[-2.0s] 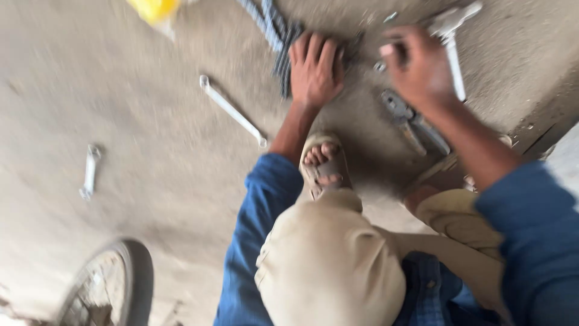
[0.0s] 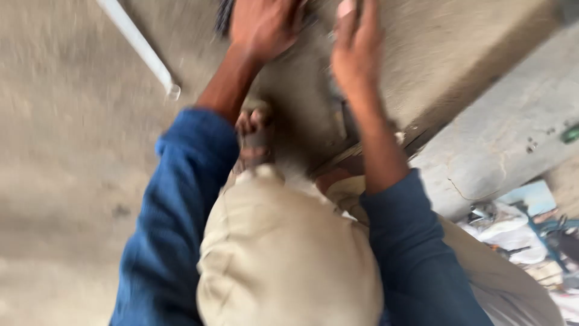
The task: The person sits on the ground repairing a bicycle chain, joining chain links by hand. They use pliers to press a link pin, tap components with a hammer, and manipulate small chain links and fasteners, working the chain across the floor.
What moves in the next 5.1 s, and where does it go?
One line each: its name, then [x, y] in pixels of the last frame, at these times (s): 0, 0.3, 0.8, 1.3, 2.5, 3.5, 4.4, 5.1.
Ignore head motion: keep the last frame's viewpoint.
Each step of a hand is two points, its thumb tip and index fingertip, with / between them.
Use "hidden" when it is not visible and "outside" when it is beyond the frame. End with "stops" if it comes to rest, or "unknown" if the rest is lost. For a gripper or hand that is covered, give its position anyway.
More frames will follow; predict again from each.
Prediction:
long bicycle chain: hidden outside outside outside [216, 1] outside outside outside
right hand: [341, 14]/outside [385, 32]/[403, 32] [311, 27]/outside [306, 27]/[311, 12] [301, 18]/[307, 16] [314, 0]/outside [298, 26]/[306, 6] [296, 14]/outside

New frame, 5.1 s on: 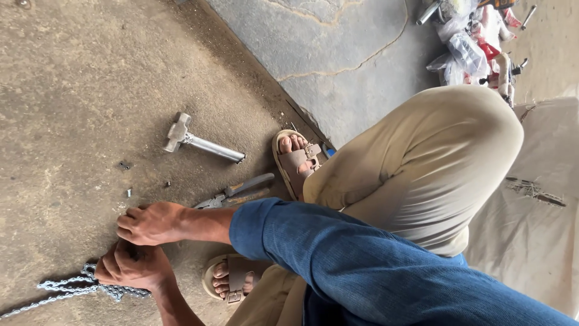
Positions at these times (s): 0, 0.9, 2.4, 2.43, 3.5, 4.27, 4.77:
steel hammer: [196, 141] [196, 141] [133, 240] [132, 238] [137, 231] [139, 230] [155, 203]
long bicycle chain: [90, 283] [101, 294] [95, 305] [94, 304] [98, 305] [100, 306] [98, 274]
left hand: [139, 230]/[130, 241] [131, 247]/[121, 249] [120, 261]/[111, 263] [121, 261]/[112, 262] [120, 261]/[113, 263] [120, 262]/[115, 262] [154, 240]/[128, 237]
right hand: [144, 232]/[133, 225] [145, 199]/[141, 195] [134, 252]/[130, 231] [133, 250]/[130, 230] [135, 244]/[134, 226] [139, 242]/[134, 229] [165, 222]/[160, 211]

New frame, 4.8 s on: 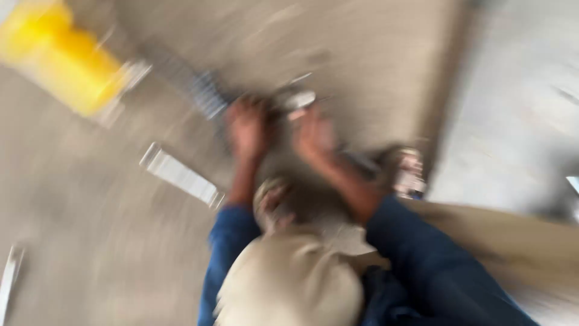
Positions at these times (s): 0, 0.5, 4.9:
steel hammer: [303, 103] [370, 101] [370, 101]
long bicycle chain: [215, 101] [217, 104] [370, 30]
left hand: [266, 122]/[259, 102] [257, 108]/[246, 108] unknown
right hand: [296, 122]/[301, 112] [332, 114]/[340, 92] [364, 42]/[339, 53]

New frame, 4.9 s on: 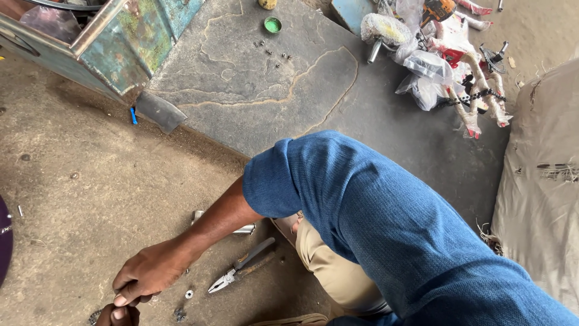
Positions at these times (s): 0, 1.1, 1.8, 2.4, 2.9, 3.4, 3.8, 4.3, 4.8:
long bicycle chain: [95, 318] [94, 310] [93, 311] [102, 304] outside outside stops
short chain link piece: hidden hidden hidden hidden hidden [173, 281] [172, 287] [167, 288] [162, 289]
right hand: [118, 302]/[136, 302] [126, 296]/[143, 305] [140, 281]/[157, 290] [154, 281]/[184, 292] [262, 243]/[263, 238] [236, 255]/[227, 237] [240, 250]/[230, 235] [249, 236]/[246, 221] [230, 247]/[214, 230]

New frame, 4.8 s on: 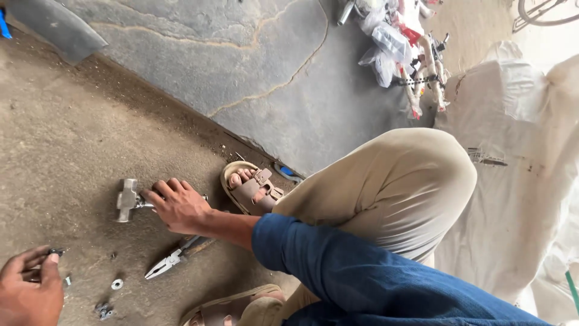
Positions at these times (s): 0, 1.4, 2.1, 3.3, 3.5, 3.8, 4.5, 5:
short chain link piece: [55, 253] [94, 243] [91, 243] [89, 238] [96, 233] [94, 231] [88, 233] [90, 237]
left hand: [54, 260]/[46, 257] [95, 250]/[91, 247] [91, 249]/[87, 247] [100, 243]/[87, 235] [104, 237]/[92, 227] [102, 236]/[92, 224] [98, 238]/[83, 225] [99, 240]/[86, 237]
right hand: [162, 211]/[143, 189] [101, 241]/[105, 236] [93, 239]/[100, 240] [96, 234]/[104, 234] [100, 230]/[106, 230] [100, 226]/[101, 226] [94, 227]/[100, 231] [94, 230]/[99, 232]

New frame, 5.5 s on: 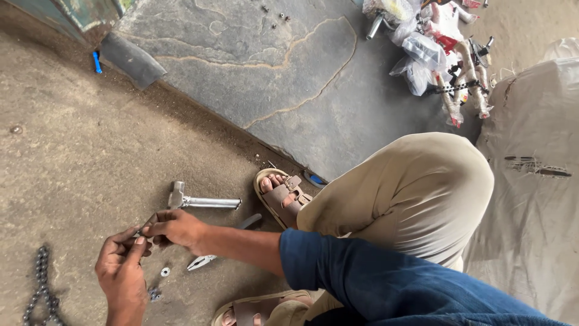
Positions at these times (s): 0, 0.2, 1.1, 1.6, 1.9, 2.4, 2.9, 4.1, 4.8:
steel hammer: [195, 201] [195, 201] [195, 201] [195, 201] [195, 201] [192, 200] [186, 213] [190, 267] [185, 273]
short chain link piece: [138, 234] [145, 237] [143, 316] [166, 313] [162, 309] [161, 307] [160, 305] [165, 305] [167, 304]
left hand: [141, 239]/[135, 231] [144, 241]/[140, 236] [148, 315]/[140, 315] [167, 313]/[159, 317] [164, 308]/[156, 312] [165, 306]/[155, 309] [164, 307]/[151, 311] [169, 305]/[163, 309] [170, 302]/[168, 308]
right hand: [143, 230]/[148, 233] [150, 239]/[151, 238] [149, 253]/[154, 246] [173, 290]/[161, 290] [166, 257]/[162, 254] [190, 217]/[178, 201] [186, 232]/[180, 219] [178, 293]/[181, 279] [179, 298]/[174, 280]

